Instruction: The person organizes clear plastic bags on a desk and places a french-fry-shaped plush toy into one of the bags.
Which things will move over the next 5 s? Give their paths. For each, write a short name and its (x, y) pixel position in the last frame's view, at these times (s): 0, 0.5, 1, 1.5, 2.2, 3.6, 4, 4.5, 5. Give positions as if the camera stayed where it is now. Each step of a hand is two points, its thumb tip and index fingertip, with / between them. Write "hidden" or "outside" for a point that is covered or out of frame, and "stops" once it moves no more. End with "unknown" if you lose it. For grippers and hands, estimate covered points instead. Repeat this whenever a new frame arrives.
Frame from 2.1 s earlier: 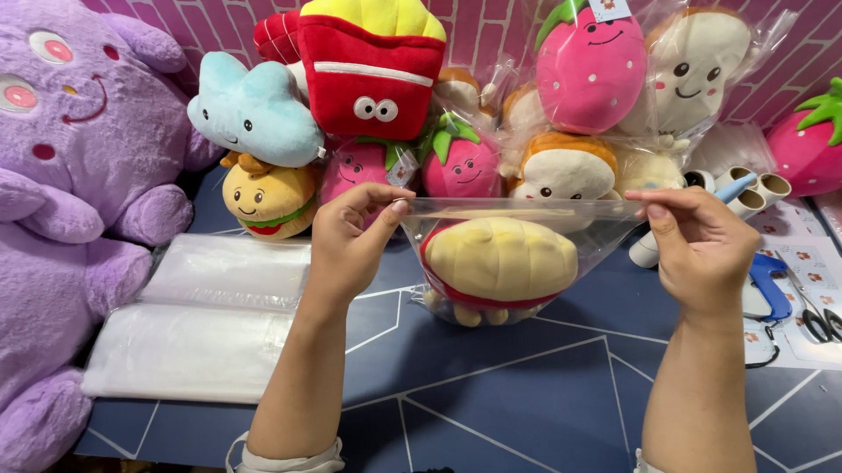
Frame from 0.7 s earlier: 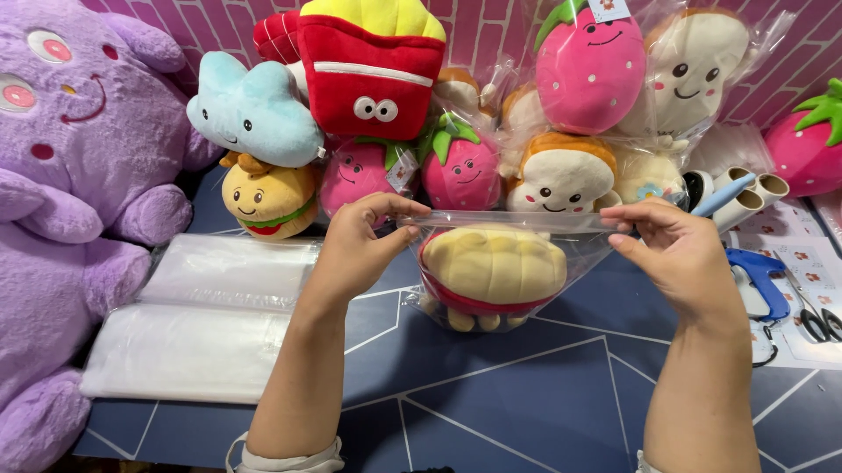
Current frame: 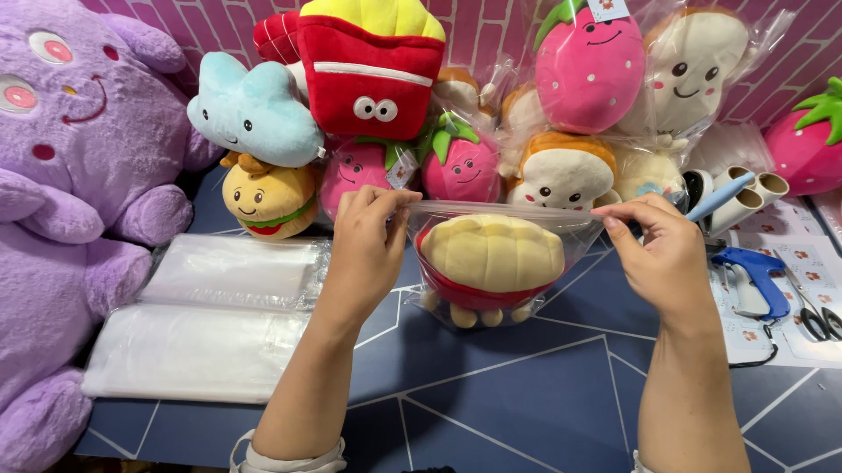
french-fry plush toy in a clear plastic bag: (492, 261) (506, 264) (504, 263) (508, 264) (504, 264) (512, 268) (512, 268) (500, 263) (490, 259)
left hand: (405, 208)/(420, 197) (402, 211)/(427, 207) (400, 194)/(395, 170) (405, 192)/(406, 175) (399, 194)/(388, 148) (415, 227)/(414, 179) (407, 217)/(421, 186) (403, 200)/(409, 170) (396, 192)/(384, 149)
right hand: (608, 214)/(595, 208) (621, 210)/(609, 204) (619, 211)/(607, 206) (621, 211)/(609, 204) (613, 212)/(604, 205) (625, 211)/(613, 203) (624, 211)/(614, 204) (619, 214)/(608, 202) (615, 207)/(612, 186)

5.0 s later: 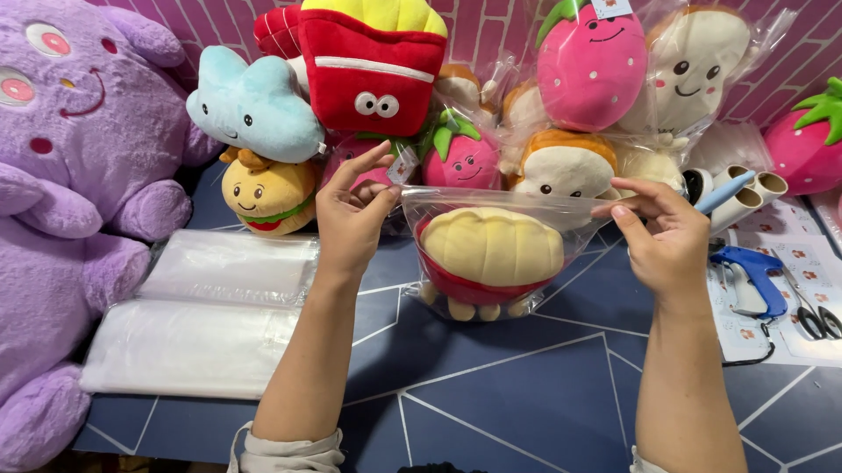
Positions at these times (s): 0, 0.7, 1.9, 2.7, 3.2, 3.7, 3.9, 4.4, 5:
french-fry plush toy in a clear plastic bag: (491, 255) (487, 255) (474, 280) (472, 272) (472, 273) (471, 278) (470, 276) (469, 276) (465, 269)
left hand: (397, 188)/(386, 144) (408, 202)/(398, 156) (397, 335)/(400, 313) (396, 333)/(403, 301) (393, 337)/(406, 308) (417, 349)/(420, 353) (423, 347)/(424, 350) (415, 342)/(415, 343) (406, 333)/(400, 325)
right hand: (615, 204)/(613, 182) (600, 210)/(587, 199) (570, 326)/(560, 321) (557, 319)/(564, 311) (559, 326)/(559, 317) (531, 358)/(532, 343) (520, 352)/(515, 344) (526, 344)/(525, 344) (545, 326)/(539, 320)

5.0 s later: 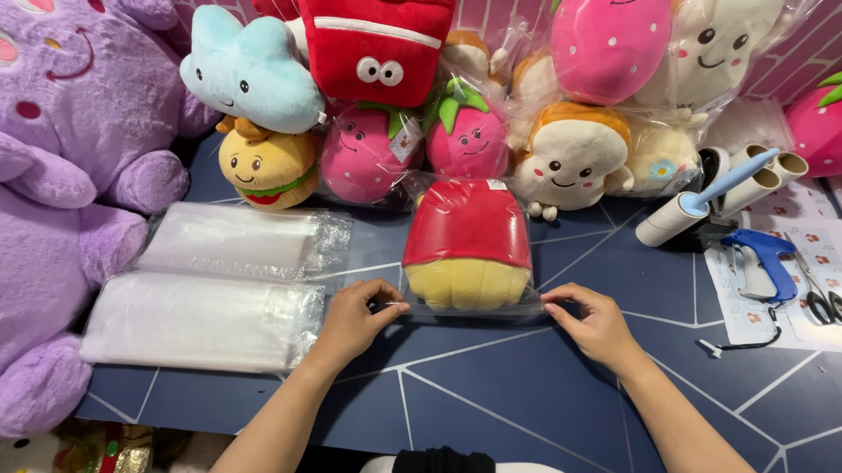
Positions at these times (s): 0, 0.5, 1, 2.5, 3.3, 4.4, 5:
left hand: (407, 309)/(401, 301) (404, 313)/(399, 295) (418, 349)/(426, 311) (399, 332)/(409, 329) (393, 341)/(398, 343) (388, 354)/(403, 343) (401, 346)/(403, 341)
right hand: (548, 304)/(542, 298) (552, 309)/(549, 302) (516, 382)/(519, 311) (549, 336)/(541, 327) (556, 351)/(550, 351) (550, 351)/(554, 342) (535, 361)/(541, 345)

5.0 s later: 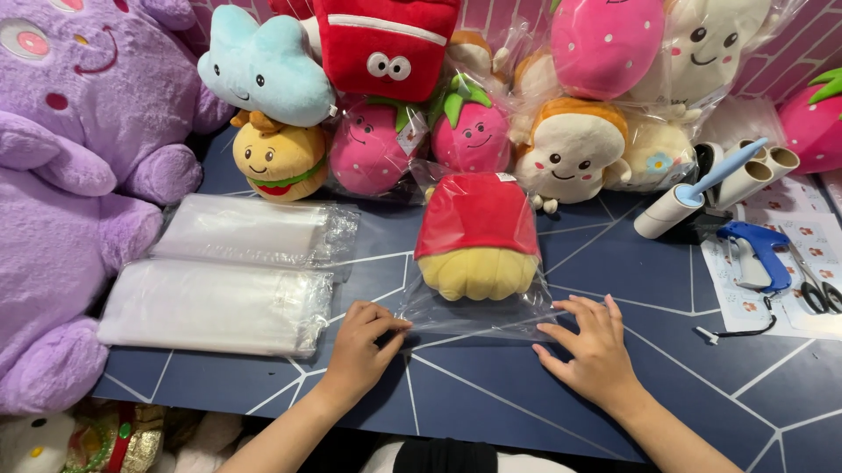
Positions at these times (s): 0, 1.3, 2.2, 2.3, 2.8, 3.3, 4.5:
left hand: (407, 330)/(409, 326) (398, 324)/(405, 326) (408, 315)/(413, 311) (409, 315)/(412, 310) (405, 313)/(407, 309) (406, 320)/(408, 317) (407, 276)/(404, 287)
right hand: (537, 347)/(542, 331) (557, 326)/(562, 335) (519, 329)/(520, 315) (526, 319)/(521, 310) (541, 320)/(533, 313) (553, 324)/(550, 321) (567, 286)/(569, 272)

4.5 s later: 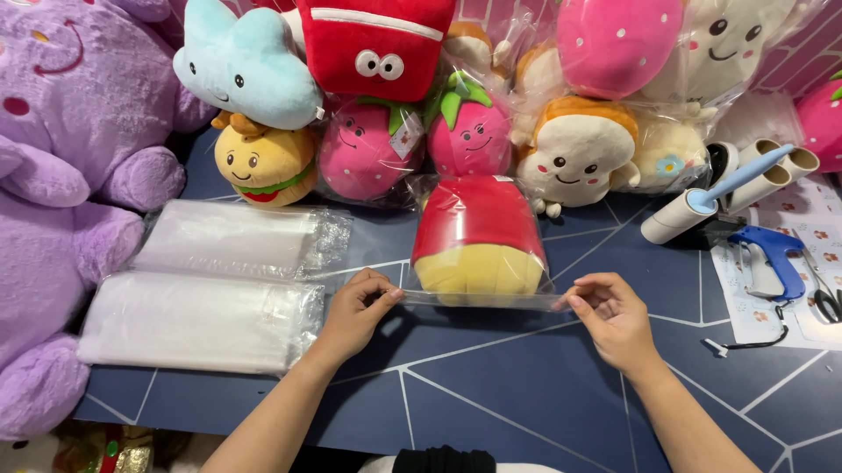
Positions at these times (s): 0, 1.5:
right hand: (572, 298)/(573, 284) (571, 311)/(564, 301)

